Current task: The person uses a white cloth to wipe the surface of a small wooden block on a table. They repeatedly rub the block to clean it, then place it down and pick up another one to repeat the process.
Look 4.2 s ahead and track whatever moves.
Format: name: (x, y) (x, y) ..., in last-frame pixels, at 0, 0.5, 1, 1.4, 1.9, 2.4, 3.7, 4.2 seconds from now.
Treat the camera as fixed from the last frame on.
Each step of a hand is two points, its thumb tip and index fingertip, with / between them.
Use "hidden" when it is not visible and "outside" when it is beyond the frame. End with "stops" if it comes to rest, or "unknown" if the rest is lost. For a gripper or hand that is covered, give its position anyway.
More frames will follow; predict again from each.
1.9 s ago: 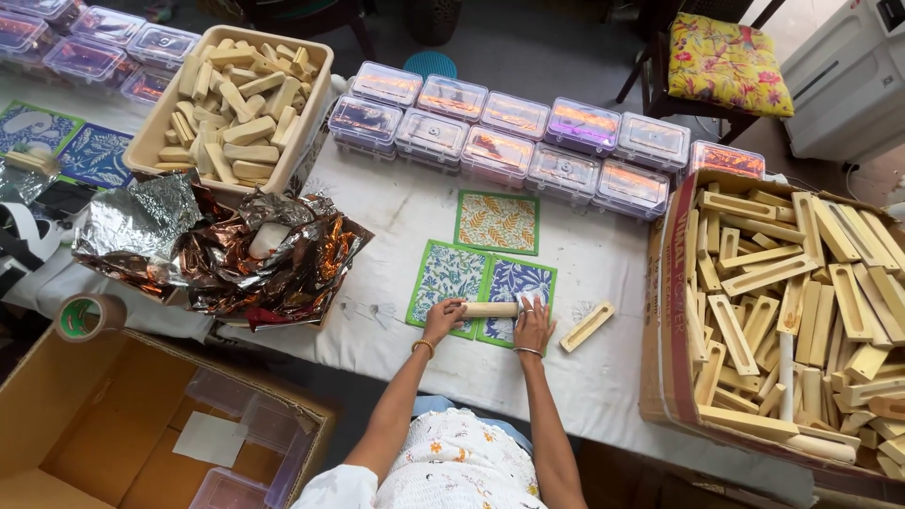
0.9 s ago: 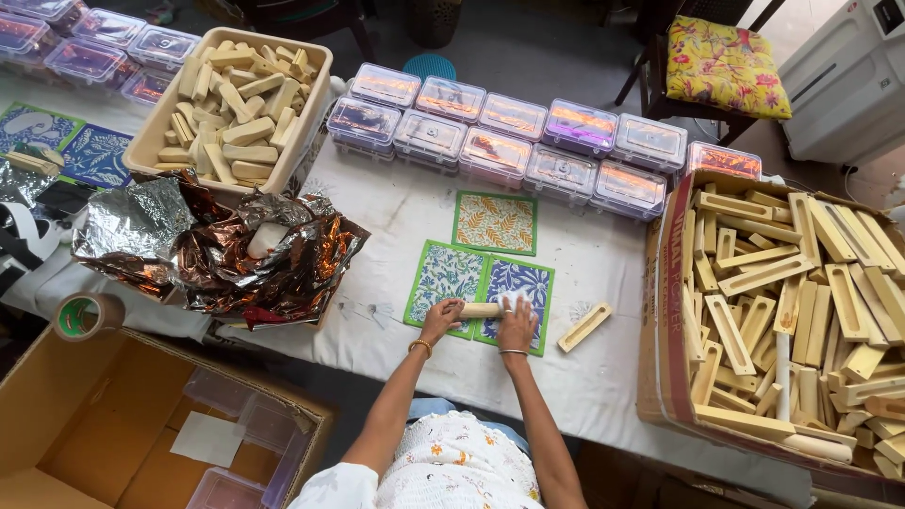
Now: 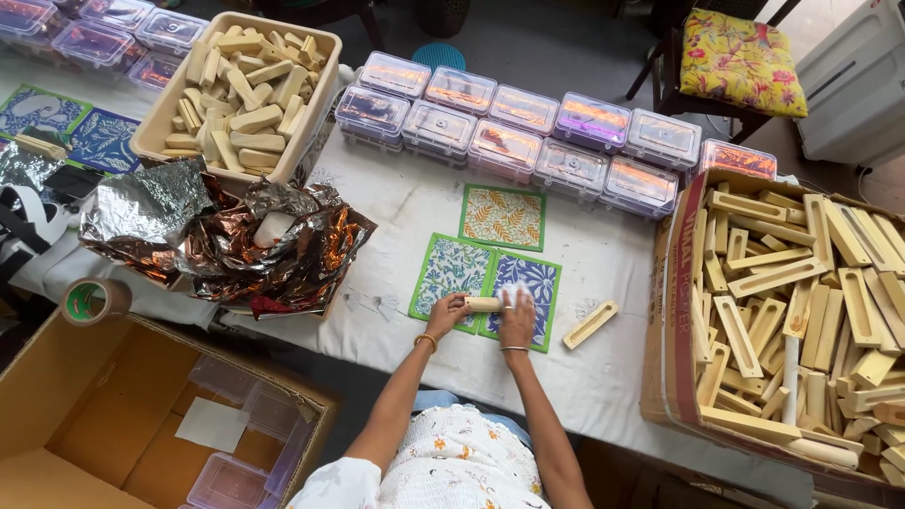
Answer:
small white cloth: (515, 294) (530, 296) (473, 299) (520, 306) (482, 304) (517, 307) (490, 303) (519, 306)
right hand: (507, 312)/(504, 286) (525, 307)/(521, 291) (470, 311)/(464, 292) (518, 319)/(515, 304) (484, 315)/(480, 305) (525, 318)/(518, 308) (490, 304)/(490, 302) (517, 307)/(520, 304)

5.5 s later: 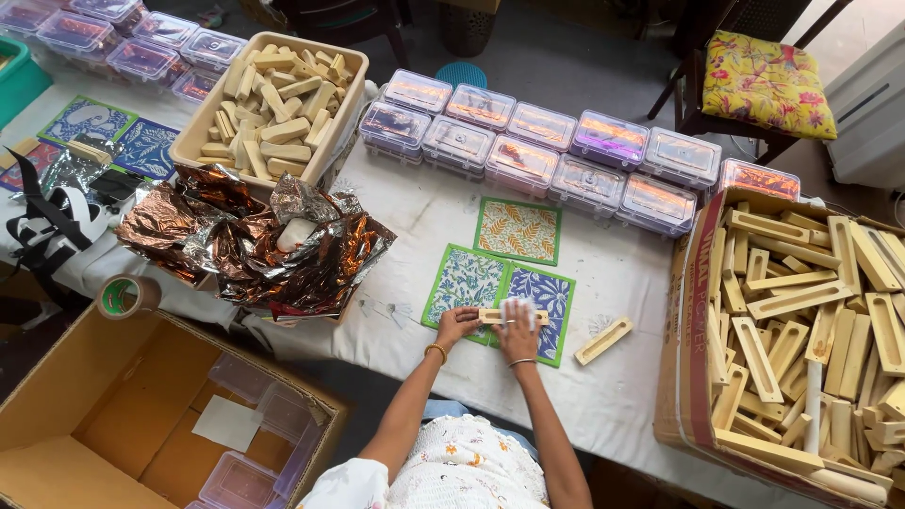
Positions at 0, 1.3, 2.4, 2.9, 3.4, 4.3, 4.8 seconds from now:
slotted wooden block: (512, 317) (517, 323) (521, 323) (529, 324) (526, 320) stops
small white cloth: (516, 310) (507, 319) (534, 327) (537, 328) (508, 322) (517, 319) (507, 319)
left hand: (483, 320)/(480, 308) (489, 322)/(487, 310) (496, 314)/(499, 314) stops
right hand: (493, 324)/(508, 298) (504, 329)/(497, 318) (535, 339)/(531, 324) (544, 332)/(537, 325) (516, 324)/(509, 321) (521, 320)/(512, 314) (511, 320)/(512, 317)

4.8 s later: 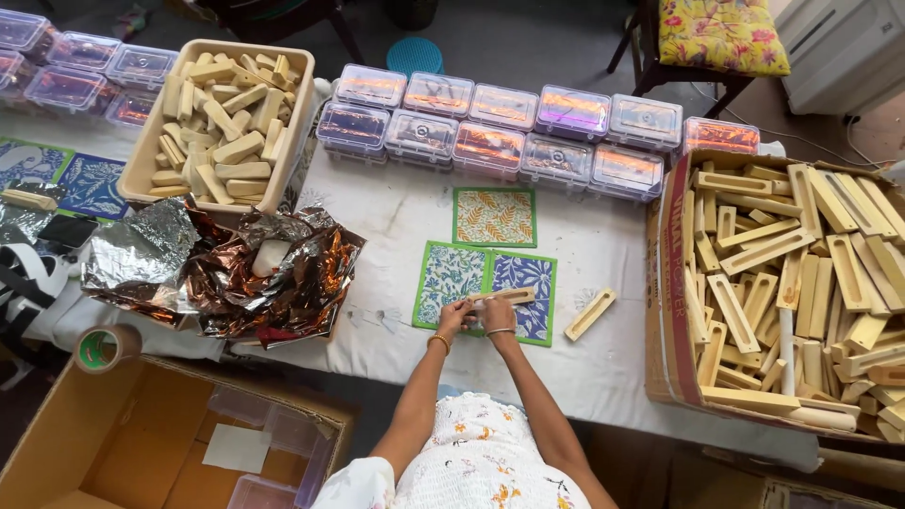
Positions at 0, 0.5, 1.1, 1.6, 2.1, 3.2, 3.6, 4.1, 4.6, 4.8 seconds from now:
small white cloth: (481, 304) (487, 292) (483, 290) (523, 293) (481, 296) (466, 298) (529, 291) (480, 296) (513, 293) (473, 295)
left hand: (471, 295)/(476, 300) (464, 292)/(473, 302) (464, 290)/(474, 302) (466, 291)/(477, 301) (462, 291)/(472, 303) (454, 286)/(464, 304) (464, 289)/(472, 302) stops
right hand: (485, 305)/(486, 302) (490, 297)/(484, 292) (473, 304)/(473, 292) (527, 296)/(522, 287) (477, 301)/(474, 295) (464, 307)/(462, 295) (522, 296)/(536, 281) (481, 301)/(476, 283) (489, 300)/(509, 281) (463, 309)/(467, 286)

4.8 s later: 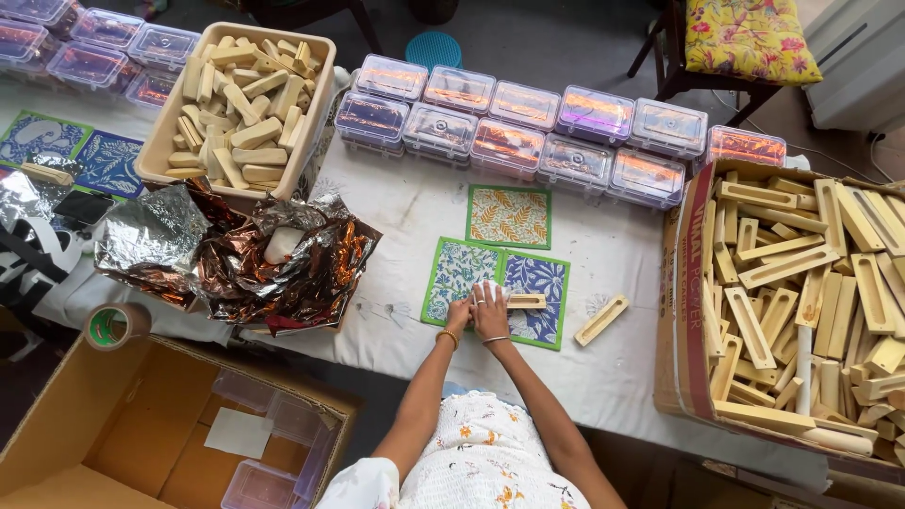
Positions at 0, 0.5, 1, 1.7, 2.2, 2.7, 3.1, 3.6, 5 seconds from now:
small white cloth: (486, 291) (536, 289) (516, 294) (558, 292) (506, 293) (540, 292) (522, 296) (525, 293) (544, 290)
left hand: (476, 283)/(482, 299) (477, 285)/(483, 297) (487, 304)/(484, 291) (489, 304)/(486, 294) (484, 299)/(484, 293) (472, 286)/(485, 294) (478, 292)/(483, 288) (480, 294)/(484, 287) (488, 303)/(486, 287)
right hand: (475, 305)/(481, 282) (522, 298)/(529, 278) (507, 305)/(500, 287) (558, 304)/(560, 279) (503, 305)/(497, 286) (534, 312)/(528, 289) (515, 315)/(512, 286) (514, 310)/(509, 285) (534, 298)/(536, 282)

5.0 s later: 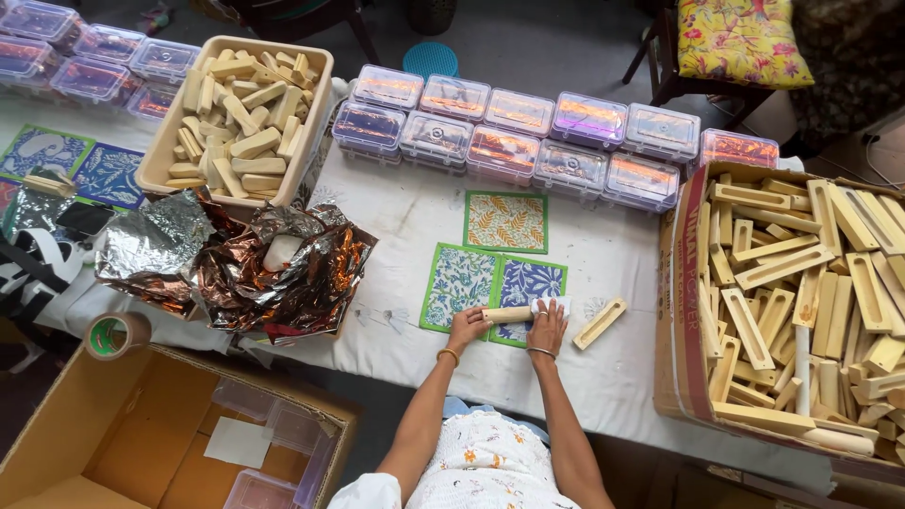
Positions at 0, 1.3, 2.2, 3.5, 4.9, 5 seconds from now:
slotted wooden block: (512, 314) (519, 314) (545, 315) (555, 306) (553, 322) (551, 320)
small white cloth: (549, 305) (510, 303) (572, 304) (572, 312) stops
left hand: (493, 319)/(491, 303) (495, 314)/(491, 307) (548, 333)/(534, 316) (552, 309)/(548, 321) (546, 335)/(532, 326) (549, 331)/(532, 336)
right hand: (538, 313)/(540, 297) (499, 323)/(491, 302) (562, 308)/(570, 290) (599, 310)/(576, 303) (597, 291)/(588, 305) (590, 290)/(579, 301)

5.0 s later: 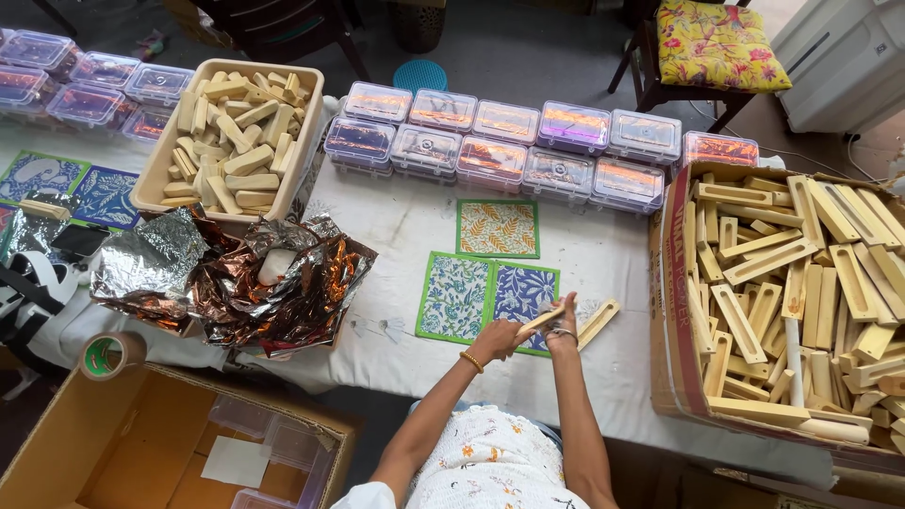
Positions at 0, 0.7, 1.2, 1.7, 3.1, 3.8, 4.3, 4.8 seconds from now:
slotted wooden block: (539, 321) (536, 324) (550, 313) (548, 315) (547, 301) (545, 290) (507, 316) (499, 300)
small white cloth: (556, 311) (557, 310) (540, 309) (585, 309) (537, 316) (536, 313) (527, 343) (523, 317)
left hand: (536, 331)/(520, 338) (527, 319)/(514, 344) (534, 317)/(528, 341) (534, 327)/(527, 338) (534, 314)/(535, 339) (530, 321)/(535, 336) (502, 295)/(500, 289) (492, 285)/(491, 275)
right hand: (576, 290)/(565, 301) (574, 291)/(569, 305) (547, 291)/(546, 303) (585, 298)/(581, 296) (546, 297)/(536, 295) (538, 298)/(528, 298) (513, 341)/(511, 344) (508, 322)/(510, 325)

